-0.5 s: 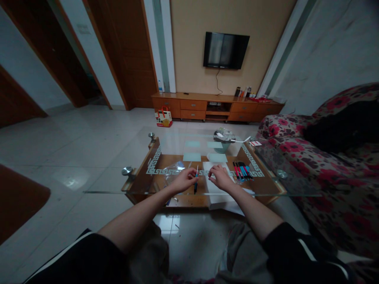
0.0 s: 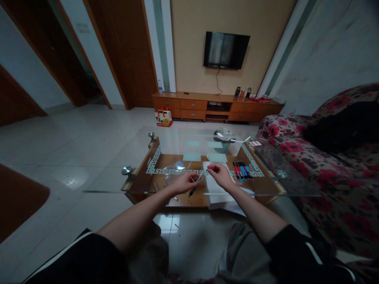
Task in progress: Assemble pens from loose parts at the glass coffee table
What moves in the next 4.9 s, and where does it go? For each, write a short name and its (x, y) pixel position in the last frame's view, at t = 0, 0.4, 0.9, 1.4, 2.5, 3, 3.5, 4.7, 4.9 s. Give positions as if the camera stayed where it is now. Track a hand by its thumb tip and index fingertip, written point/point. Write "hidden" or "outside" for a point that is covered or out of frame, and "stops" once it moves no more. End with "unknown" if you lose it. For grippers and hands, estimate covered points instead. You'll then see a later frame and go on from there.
blue and black pen barrel with refill: (197, 184) (197, 184) (196, 185) (196, 184) (195, 185) (195, 184) (195, 184) (193, 177) (193, 176)
black pen grip section: hidden hidden hidden hidden (217, 171) (217, 171) (219, 172) (209, 165) (208, 167)
left hand: (200, 183)/(201, 181) (200, 183)/(202, 181) (200, 184)/(202, 181) (200, 184)/(202, 180) (199, 182)/(203, 172) stops
right hand: (208, 170)/(208, 169) (208, 168)/(208, 168) (208, 169)/(207, 168) (207, 170)/(207, 168) (225, 162)/(223, 163) (223, 173)/(218, 168) (223, 172)/(222, 170) (215, 165)/(210, 165) (214, 167)/(210, 166)

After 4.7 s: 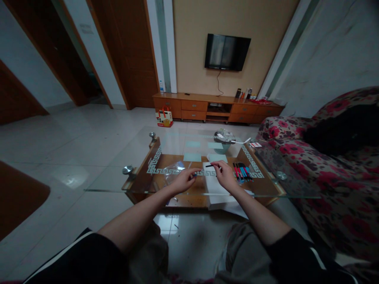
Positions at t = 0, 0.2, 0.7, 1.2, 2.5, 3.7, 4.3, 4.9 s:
black pen grip section: (210, 166) (209, 167) (206, 170) (203, 173) (202, 177) (201, 177) (201, 173) (201, 173)
left hand: (196, 179)/(201, 170) (196, 178)/(201, 170) (197, 178)/(202, 172) (198, 178)/(200, 174) (198, 179)/(201, 178) stops
right hand: (215, 166)/(211, 165) (215, 167)/(210, 166) (213, 168)/(209, 168) (210, 172)/(205, 170) (206, 174)/(207, 180) (205, 177)/(206, 179) (225, 161)/(221, 161) (221, 175)/(217, 170)

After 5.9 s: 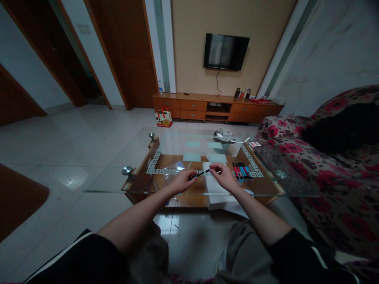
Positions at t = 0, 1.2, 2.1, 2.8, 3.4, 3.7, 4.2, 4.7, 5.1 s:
tiny black pen cap piece: (216, 176) (216, 176) (216, 176) (215, 174) (203, 175) hidden hidden hidden hidden
right hand: (211, 170)/(210, 168) (206, 176)/(204, 171) (221, 177)/(217, 170) (219, 177)/(216, 176) (205, 176)/(204, 174) (203, 177)/(202, 176) (202, 177)/(202, 180) stops

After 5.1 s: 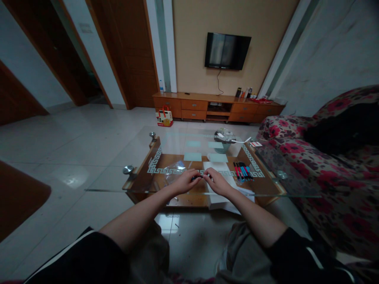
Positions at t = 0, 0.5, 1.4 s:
blue and black pen barrel with refill: (197, 177) (197, 177) (205, 175)
left hand: (200, 179)/(202, 179) (201, 179)/(202, 177) (202, 189)/(205, 177)
right hand: (204, 176)/(205, 178) (205, 171)/(207, 178) (211, 167)/(211, 171)

